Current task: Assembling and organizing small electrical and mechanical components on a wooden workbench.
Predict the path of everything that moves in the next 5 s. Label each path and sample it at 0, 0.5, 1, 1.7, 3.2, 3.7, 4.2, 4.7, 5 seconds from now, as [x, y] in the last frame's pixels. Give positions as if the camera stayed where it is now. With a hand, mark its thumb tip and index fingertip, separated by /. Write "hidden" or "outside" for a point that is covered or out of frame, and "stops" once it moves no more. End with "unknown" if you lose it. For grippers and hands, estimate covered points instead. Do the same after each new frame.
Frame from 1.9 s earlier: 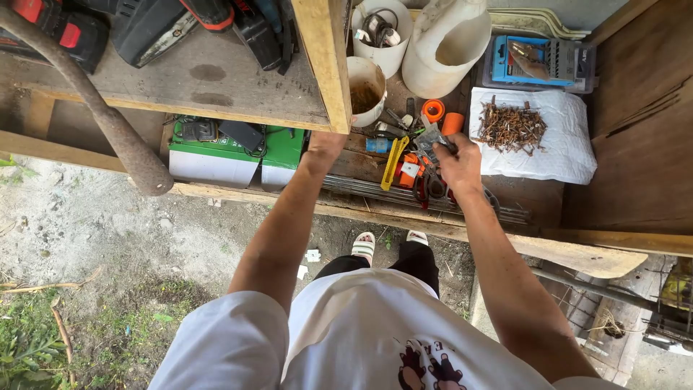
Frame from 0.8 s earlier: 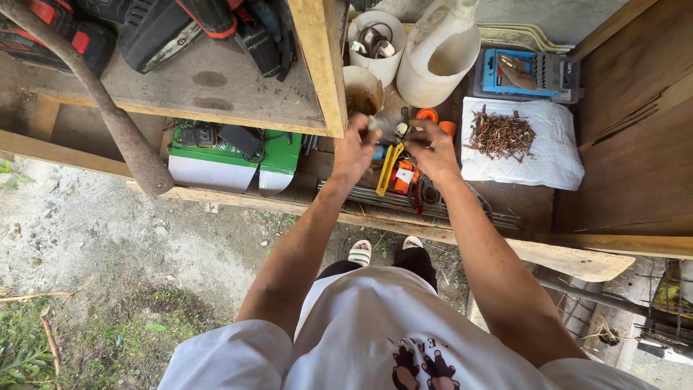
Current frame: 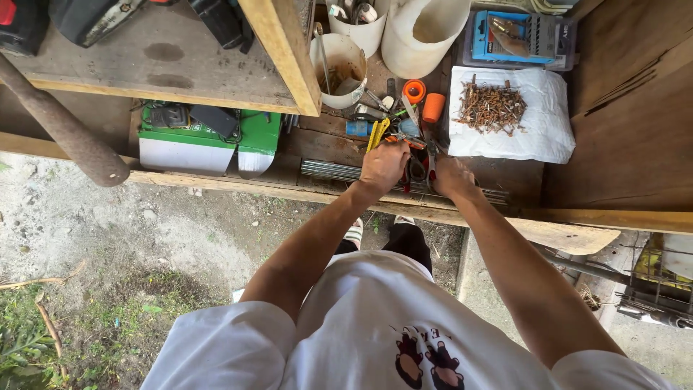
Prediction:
dark metal shears: [422, 168] [416, 169] [416, 160] [461, 129] [415, 152] [473, 77] [435, 36] [448, 45] [448, 45]
yellow utility knife: [377, 135] [377, 135] [358, 158] hidden [378, 149] [382, 115] [384, 118] stops
left hand: [405, 159]/[402, 156] [384, 150]/[406, 131] [375, 157]/[380, 130] [380, 142]/[381, 117] [354, 157]/[353, 151] [397, 138]/[386, 112] [416, 94]/[417, 43] [405, 97]/[418, 58] [400, 154]/[406, 138]
right hand: [442, 172]/[442, 169] [418, 186]/[425, 183] [403, 183]/[415, 179] [471, 143]/[476, 134] [421, 165]/[430, 153] [486, 85]/[481, 71] [438, 26]/[446, 19] [470, 23]/[468, 24] [450, 182]/[450, 182]

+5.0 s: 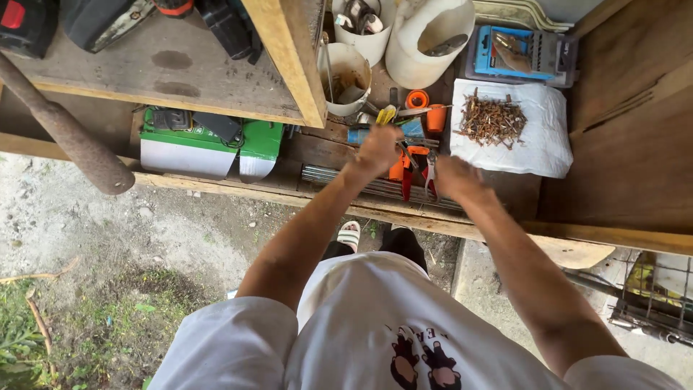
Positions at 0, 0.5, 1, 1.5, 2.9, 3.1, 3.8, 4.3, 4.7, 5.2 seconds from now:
long grey metal pliers: [450, 173] [443, 170] [439, 172] [496, 141] [457, 35] [444, 41] [479, 56] [464, 49] stops
pliers with worn red-white handles: [430, 175] [434, 182] [439, 181] [444, 181] [434, 46] [427, 52] hidden hidden hidden hidden
yellow utility knife: [384, 117] [377, 135] [377, 135] [377, 135] [377, 135] [377, 135] [379, 137] [363, 146] [363, 146] [371, 140]
small light blue packet: [412, 128] [412, 128] [412, 128] [412, 128] [412, 128] [412, 128] [412, 128] [405, 130] [390, 89] hidden
left hand: [396, 150]/[402, 134] [430, 198]/[432, 194] [416, 194]/[418, 197] [444, 179]/[442, 180] [430, 28]/[427, 30] [428, 26]/[427, 30] [377, 154]/[371, 157] [357, 164]/[355, 164] [354, 165]/[356, 170] [363, 162]/[364, 156]
right hand: [445, 180]/[444, 179] [459, 193]/[458, 183] [453, 189]/[456, 185] [516, 140]/[519, 133] [455, 52]/[442, 31] [443, 61]/[434, 35] [436, 69]/[430, 66] [418, 131]/[413, 124] [408, 83]/[410, 75] [390, 122]/[390, 114]

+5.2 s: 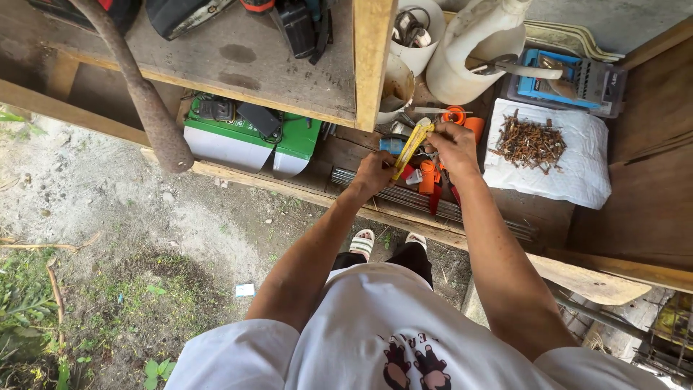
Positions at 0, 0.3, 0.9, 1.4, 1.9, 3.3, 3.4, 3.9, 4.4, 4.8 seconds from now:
yellow utility knife: [410, 148] [420, 146] [418, 165] [429, 153] [443, 155] hidden hidden hidden hidden hidden
blue pipe fitting: [391, 145] [391, 145] [391, 145] [391, 145] [391, 145] [427, 150] [440, 145] [453, 158] [471, 165] [466, 178]
red plastic cap: [407, 171] [407, 171] [407, 171] [407, 171] [407, 171] [404, 170] [403, 170] [400, 161] [398, 150] [400, 151]
left hand: [396, 171]/[397, 165] [398, 169]/[401, 161] [392, 160]/[398, 151] [406, 178]/[385, 162] [366, 143]/[367, 145] [410, 167]/[411, 157] [400, 169]/[402, 158] [396, 167]/[401, 157] [400, 160]/[402, 152] [391, 169]/[400, 148]
right hand: [429, 135]/[430, 128] [441, 137]/[437, 129] [443, 168]/[435, 154] [449, 151]/[445, 147] [470, 151]/[463, 149] [424, 146]/[427, 138] [434, 141]/[436, 135] [459, 149]/[458, 144] [476, 135]/[473, 139] [466, 154]/[463, 155]

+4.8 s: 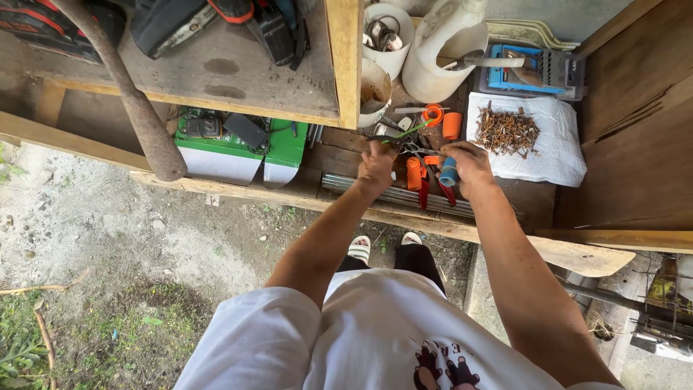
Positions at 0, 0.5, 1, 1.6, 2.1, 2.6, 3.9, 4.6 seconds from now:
blue pipe fitting: [448, 171] [448, 182] [439, 137] [256, 101] [185, 69] [177, 52] [231, 24] [231, 24]
red plastic cap: [382, 153] [383, 155] [386, 158] [200, 139] [171, 92] [162, 97] [265, 51] [265, 51]
white plug adapter: [392, 174] [409, 165] [408, 148] [228, 96] [193, 60] [212, 34] stops
left hand: [376, 170]/[383, 149] [407, 173]/[392, 160] [404, 136]/[406, 142] [221, 105]/[236, 103] [178, 71]/[159, 54] [183, 89]/[151, 71] [358, 146]/[363, 128] [391, 173]/[388, 164]
right hand: [445, 148]/[442, 150] [431, 155]/[431, 157] [408, 119]/[406, 117] [219, 110]/[220, 71] [207, 93]/[172, 52] [205, 80]/[185, 51] [397, 105]/[391, 95] [419, 119]/[415, 111]

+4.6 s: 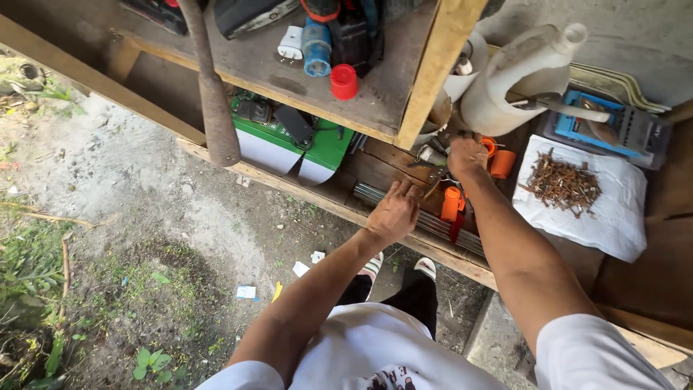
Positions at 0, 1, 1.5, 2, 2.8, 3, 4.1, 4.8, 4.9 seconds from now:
cream electrical plug: hidden [363, 150] [358, 84] [341, 98] stops
short orange threaded fitting with label: [487, 146] [487, 146] [487, 146] [474, 145] [423, 183] [416, 184] [398, 184] [333, 161] [325, 157]
long orange ribbed coupling: [501, 164] [501, 164] [501, 164] [501, 164] [501, 164] [491, 166] [423, 184] [416, 180] [410, 178]
left hand: [416, 201]/[416, 192] [421, 195]/[416, 166] [413, 201]/[416, 185] [410, 194]/[418, 182] [419, 190]/[421, 173] [415, 183]/[413, 183] [382, 169]/[392, 170] [311, 155]/[328, 148] [303, 152]/[318, 143]
right hand: [457, 153]/[455, 144] [376, 172]/[375, 152] [345, 112]/[345, 89] [462, 167]/[467, 165] [436, 182]/[434, 181] [467, 162]/[474, 150] [427, 178]/[417, 172] [411, 190]/[429, 163] [406, 188]/[428, 165]

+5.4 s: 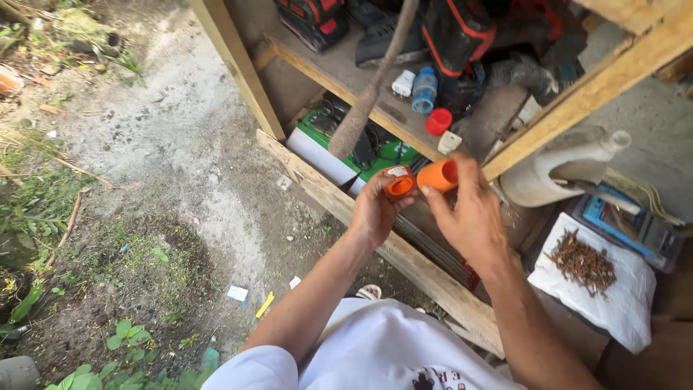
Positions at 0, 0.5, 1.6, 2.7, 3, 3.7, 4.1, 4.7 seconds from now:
short orange threaded fitting with label: [398, 183] [371, 132] [499, 135] hidden hidden hidden hidden hidden
long orange ribbed coupling: [437, 177] [370, 76] [650, 81] hidden hidden hidden hidden hidden
left hand: [392, 176]/[402, 169] [367, 131]/[371, 117] [501, 146]/[515, 108] unknown
right hand: [427, 192]/[452, 157] [371, 97]/[378, 57] [580, 127]/[692, 31] unknown

